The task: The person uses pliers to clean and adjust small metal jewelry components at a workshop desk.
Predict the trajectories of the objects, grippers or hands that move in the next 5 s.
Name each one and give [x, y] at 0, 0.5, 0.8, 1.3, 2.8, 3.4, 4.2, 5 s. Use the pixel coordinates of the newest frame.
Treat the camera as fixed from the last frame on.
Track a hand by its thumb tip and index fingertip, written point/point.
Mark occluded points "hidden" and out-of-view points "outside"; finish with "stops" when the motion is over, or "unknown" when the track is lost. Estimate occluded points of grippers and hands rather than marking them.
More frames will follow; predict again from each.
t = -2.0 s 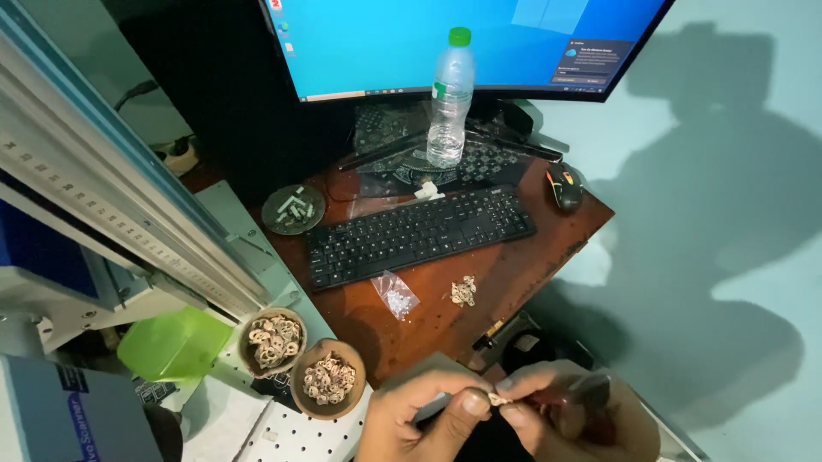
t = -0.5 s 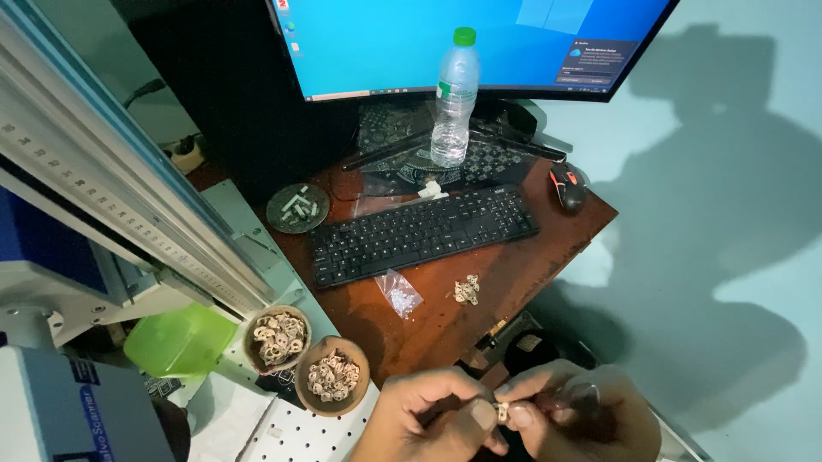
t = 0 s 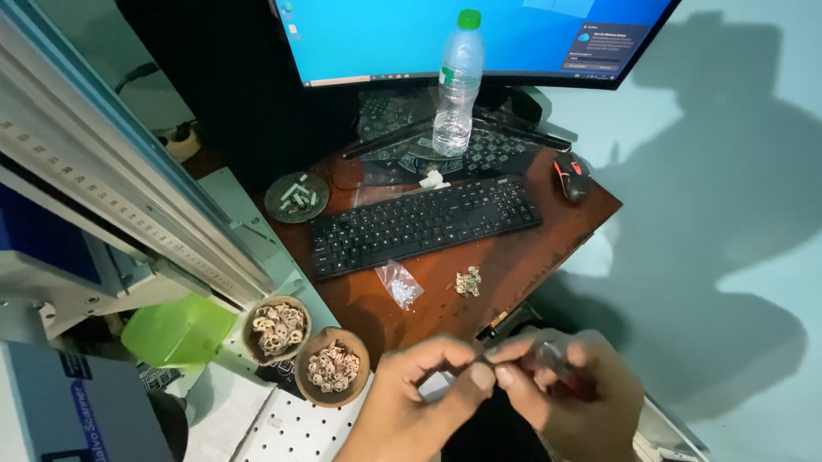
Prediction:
red-handled pliers: [559, 368] [547, 359] [538, 355] [485, 265] [335, 353] [334, 347] [445, 341] [433, 308]
small gold jewelry component: [487, 361] [476, 348] [469, 338] hidden hidden hidden hidden hidden
small gold jewelry component: hidden hidden hidden hidden hidden hidden [403, 359] [358, 329]
left hand: [491, 371]/[486, 384] [475, 350]/[477, 363] [468, 346]/[470, 356] [408, 337]/[426, 323] [240, 442]/[280, 399] [255, 419]/[289, 389] [384, 372]/[402, 344] [350, 333]/[351, 337]
right hand: [506, 368]/[558, 373] [492, 356]/[542, 375] [490, 346]/[500, 352] [475, 284]/[483, 279] [342, 360]/[346, 347] [332, 357]/[323, 349] [409, 356]/[413, 369] [422, 317]/[428, 321]

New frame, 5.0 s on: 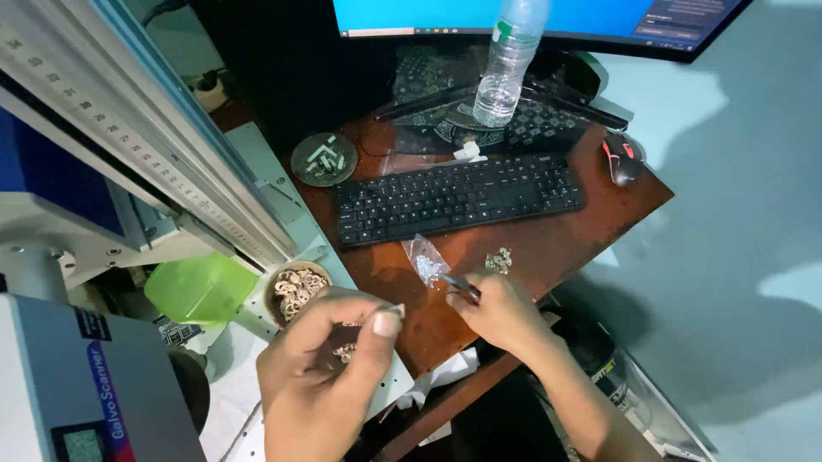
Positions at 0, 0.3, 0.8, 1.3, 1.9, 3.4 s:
red-handled pliers: [464, 289] [450, 281] [446, 278] [544, 350] [550, 366] hidden
small gold jewelry component: [398, 311] [383, 304] [389, 291] [453, 325] [468, 335] [496, 376]
left hand: [390, 314]/[390, 318] [379, 319]/[379, 306] [383, 309]/[386, 293] [446, 334]/[452, 329] [458, 347]/[463, 336] [484, 388]/[491, 376]
right hand: [451, 297]/[457, 301] [440, 291]/[447, 292] [445, 286]/[449, 279] [484, 325]/[479, 319] [487, 336]/[486, 332] [514, 372]/[514, 364]

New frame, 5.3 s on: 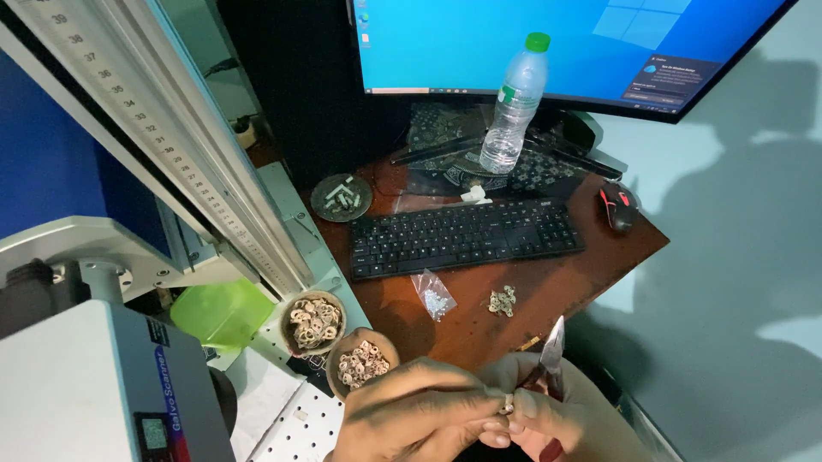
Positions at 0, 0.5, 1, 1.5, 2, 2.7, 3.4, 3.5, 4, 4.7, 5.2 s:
red-handled pliers: [548, 372] [553, 374] [557, 376] [621, 451] [607, 443] [520, 321] [584, 387] [581, 383] [588, 387] [587, 400] [586, 398]
small gold jewelry component: [507, 404] [509, 406] [505, 406] [499, 419] [499, 389] [496, 380] [515, 406] [513, 403] [516, 404] [516, 415] [514, 412]
left hand: [494, 409]/[505, 400] [493, 406]/[509, 400] [492, 411]/[504, 401] [491, 422]/[495, 395] [500, 404]/[502, 375] [494, 395]/[498, 362] [512, 412]/[499, 390] [511, 410]/[498, 389] [515, 414]/[501, 392] stops

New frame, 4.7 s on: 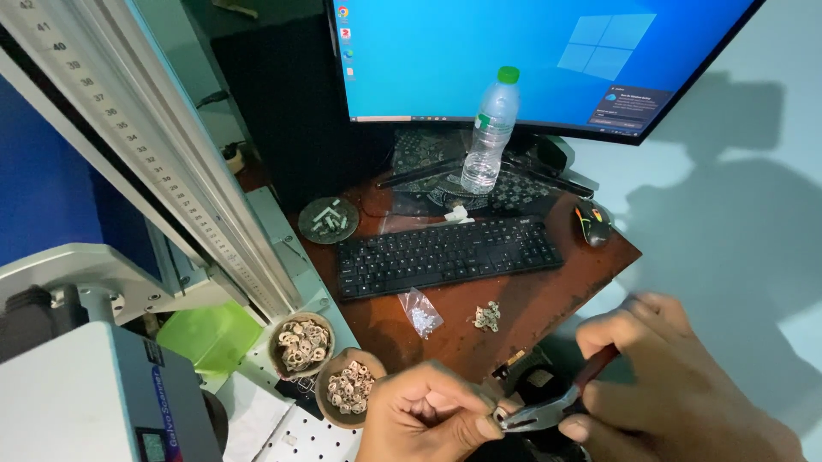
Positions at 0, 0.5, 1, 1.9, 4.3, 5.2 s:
red-handled pliers: [565, 400] [564, 398] [568, 408] [576, 398] [558, 427] [551, 405]
left hand: [501, 426]/[483, 405] [499, 420]/[483, 400] [493, 423]/[490, 412] [501, 407]/[490, 407] [481, 423]/[501, 408] [491, 399]/[483, 387]
right hand: [565, 410]/[611, 426] [567, 407]/[613, 419] [564, 416]/[615, 428] [568, 396]/[623, 422] [557, 423]/[600, 449] [568, 421]/[580, 434]

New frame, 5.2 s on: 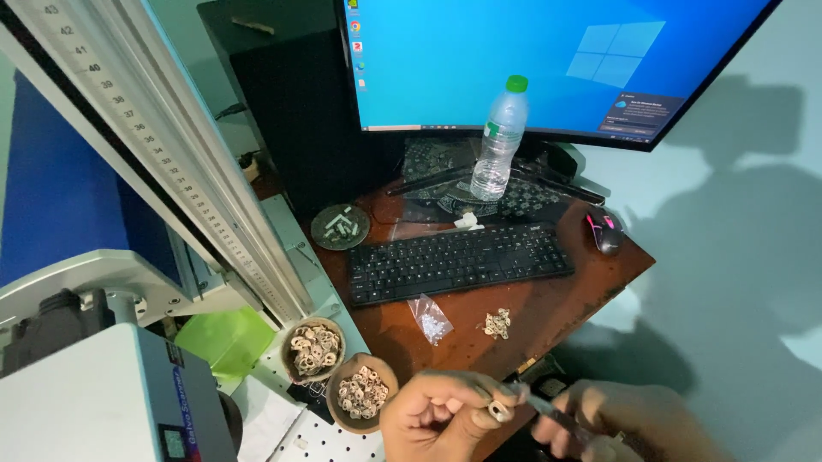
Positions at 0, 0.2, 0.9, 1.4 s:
red-handled pliers: [555, 413] [572, 376] [570, 359] [581, 372]
small gold jewelry component: [498, 411] [517, 403] [514, 364] [518, 369]
left hand: [492, 406]/[485, 394] [501, 388]/[506, 399] [509, 372]/[514, 357] [516, 383]/[525, 369]
right hand: [572, 429]/[584, 444] [534, 396]/[525, 395] [521, 364]/[550, 377] [530, 366]/[540, 366]

